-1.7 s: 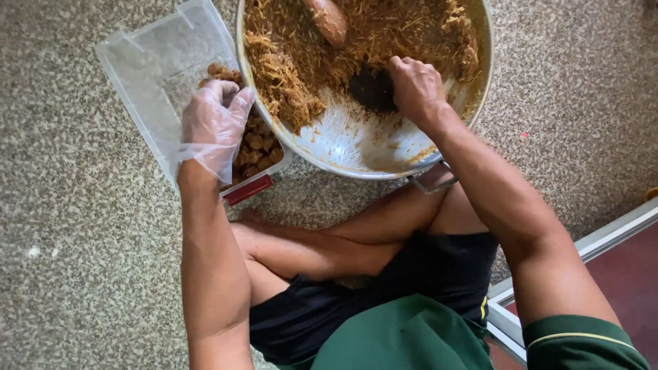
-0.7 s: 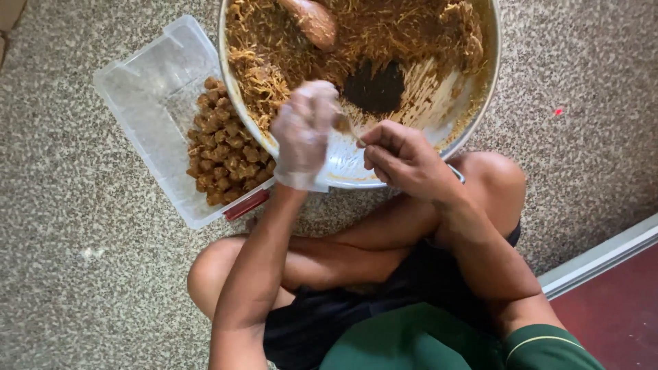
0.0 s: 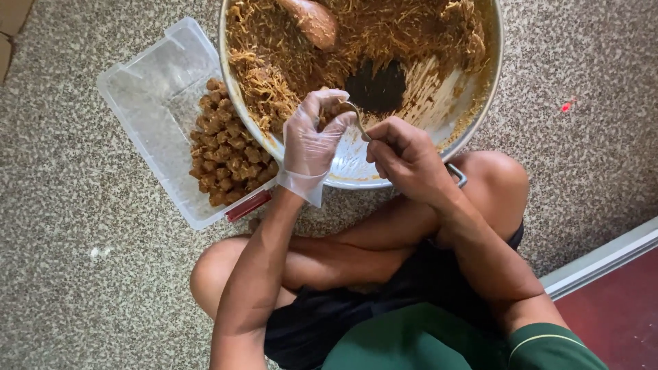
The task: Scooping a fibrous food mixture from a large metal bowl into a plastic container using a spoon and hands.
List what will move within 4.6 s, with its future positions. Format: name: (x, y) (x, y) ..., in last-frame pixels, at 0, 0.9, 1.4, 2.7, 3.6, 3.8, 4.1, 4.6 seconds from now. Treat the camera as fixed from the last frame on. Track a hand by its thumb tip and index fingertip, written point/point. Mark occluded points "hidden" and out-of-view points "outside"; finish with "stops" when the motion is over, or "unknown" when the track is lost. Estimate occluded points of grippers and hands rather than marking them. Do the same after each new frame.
small metal spoon: (357, 117) (373, 105) (370, 103) (378, 98) (383, 69) (385, 59) (376, 55) (361, 112)
brown fibrous food ball: (331, 111) (296, 96) hidden hidden hidden hidden hidden hidden
left hand: (358, 115)/(343, 94) (307, 93)/(308, 82) (286, 83)/(315, 109) (246, 107)/(259, 107) (183, 113)/(186, 112) (182, 108)/(179, 103) (193, 109)/(189, 107) (207, 101)/(210, 92)
right hand: (376, 144)/(367, 137) (392, 128)/(384, 121) (390, 126)/(379, 120) (396, 122)/(389, 117) (404, 87)/(406, 88) (410, 66)/(409, 67) (397, 63)/(393, 56) (380, 117)/(372, 118)

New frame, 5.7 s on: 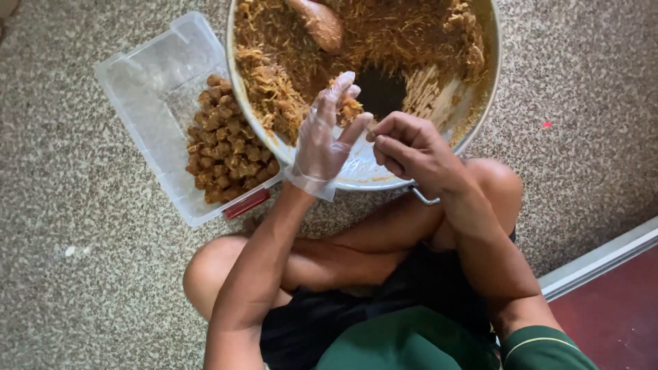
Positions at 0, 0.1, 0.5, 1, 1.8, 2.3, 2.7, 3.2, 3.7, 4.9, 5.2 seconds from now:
small metal spoon: (363, 124) (366, 127) (376, 113) (381, 109) (388, 103) (391, 103) (390, 103) (415, 59) (404, 63) (354, 127) (376, 113)
brown fibrous food ball: (347, 107) (348, 109) (317, 116) hidden hidden hidden hidden hidden hidden hidden hidden
brown fibrous food ball: hidden hidden hidden hidden hidden hidden hidden hidden hidden (327, 106) (296, 91)
left hand: (370, 117)/(349, 77) (367, 115)/(352, 79) (310, 88)/(324, 87) (311, 91)/(329, 114) (284, 91)/(302, 114) (166, 61)/(214, 89) (191, 70)/(213, 85) (180, 73)/(181, 65) (188, 75)/(188, 68) (355, 110)/(322, 68) (318, 88)/(307, 82)
right hand: (382, 139)/(375, 137) (382, 143)/(374, 142) (398, 135)/(389, 131) (401, 129)/(393, 125) (404, 126)/(397, 121) (405, 126)/(402, 125) (403, 126)/(401, 126) (432, 75)/(436, 78) (425, 72)/(417, 66) (372, 143)/(365, 144) (397, 135)/(389, 134)

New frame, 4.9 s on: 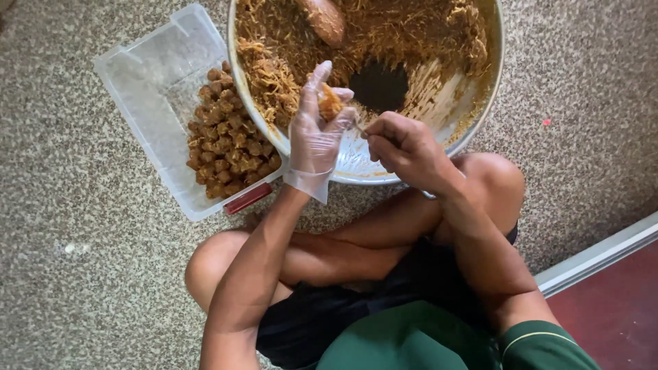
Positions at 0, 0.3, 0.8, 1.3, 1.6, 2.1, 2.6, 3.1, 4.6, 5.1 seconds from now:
small metal spoon: (356, 124) (378, 111) (385, 107) (388, 104) (389, 104) (390, 103) (388, 103) (392, 102) (395, 53) (393, 75)
brown fibrous food ball: (329, 103) (298, 87) (307, 106) (315, 124) (317, 105) (318, 115) hidden hidden hidden hidden
left hand: (357, 108)/(324, 64) (320, 84)/(309, 78) (290, 75)/(313, 120) (321, 95)/(328, 86) (344, 106)/(332, 81) (306, 81)/(334, 98) (327, 98)/(321, 82) (259, 73)/(269, 89) (169, 76)/(174, 65) (198, 76)/(196, 64)
right hand: (374, 141)/(367, 142) (399, 133)/(391, 131) (404, 127)/(396, 128) (407, 126)/(399, 126) (408, 126)/(400, 124) (409, 124)/(400, 121) (402, 127)/(405, 128) (406, 127)/(407, 126) (413, 58)/(414, 58) (406, 80)/(403, 84)

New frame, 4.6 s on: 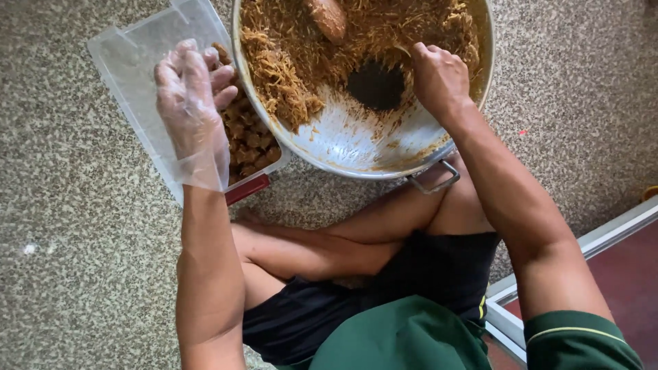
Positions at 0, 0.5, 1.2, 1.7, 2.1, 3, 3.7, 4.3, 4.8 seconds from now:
small metal spoon: (404, 51) (400, 73) (390, 113) (394, 114) (389, 111) (415, 97) stops
brown fibrous food ball: hidden (392, 69) (363, 106) (366, 100) (368, 103) (349, 95) (329, 106) hidden hidden
left hand: (193, 53)/(194, 44) (220, 57)/(217, 45) (374, 114)/(370, 95) (375, 111)/(367, 86) (385, 113)/(379, 91) (370, 97)/(356, 80) (333, 69)/(348, 65) (321, 76)/(311, 67) (220, 54)/(224, 91)
right hand: (421, 58)/(422, 57) (413, 79)/(410, 83) (404, 123)/(403, 118) (411, 123)/(412, 121) (409, 116)/(409, 118) (429, 108)/(430, 109) (432, 107)/(433, 107) stops

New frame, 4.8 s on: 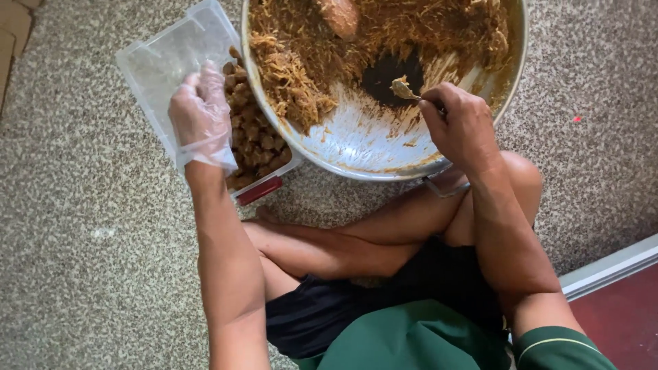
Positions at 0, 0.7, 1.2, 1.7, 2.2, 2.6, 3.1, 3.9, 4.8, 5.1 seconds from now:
small metal spoon: (408, 92) (340, 87) (324, 129) (352, 133) (380, 115) (350, 139) (345, 129) (334, 142) (340, 133) (373, 104)
brown fibrous food ball: hidden hidden (312, 132) (338, 125) (300, 94) hidden hidden hidden (315, 119) (298, 103)
left hand: (209, 66)/(218, 99) (193, 62)/(179, 52) (213, 65)/(194, 52) (367, 138)/(341, 78) (324, 81)/(328, 72) (285, 74)/(297, 70) (282, 76)/(294, 72) (301, 85)/(306, 89) (339, 123)/(328, 106) (312, 91)/(319, 84)
right hand: (426, 105)/(428, 103) (363, 85)/(364, 87) (340, 129)/(344, 140) (368, 146)/(363, 146) (402, 132)/(399, 133) (377, 146)/(376, 152) (366, 128)/(370, 140) (363, 145)/(360, 156) (358, 142)/(354, 140) (393, 125)/(388, 121)

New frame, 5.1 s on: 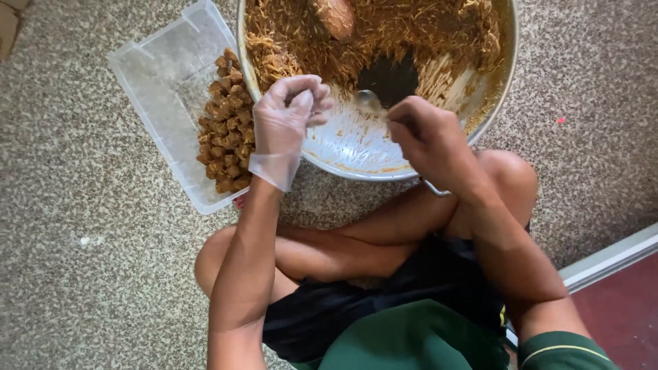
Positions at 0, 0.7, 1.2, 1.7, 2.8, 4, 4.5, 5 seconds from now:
small metal spoon: (371, 105) (409, 96) (411, 95) (411, 96) (411, 95) (418, 90) (405, 56) (393, 45)
brown fibrous food ball: (296, 104) (310, 113) (320, 110) (330, 107) (321, 112) hidden hidden hidden
left hand: (310, 92)/(317, 85) (316, 73)/(331, 80) (305, 71)/(316, 95) (330, 94)/(324, 90) (294, 77)/(326, 95) (178, 42)/(182, 42) (186, 66)/(192, 61) (192, 66)/(191, 58)
right hand: (391, 125)/(387, 122) (425, 121)/(421, 114) (427, 119)/(425, 114) (427, 119)/(424, 116) (423, 119)/(424, 115) (429, 114)/(433, 111) (419, 62)/(428, 62) (417, 56)/(411, 49)

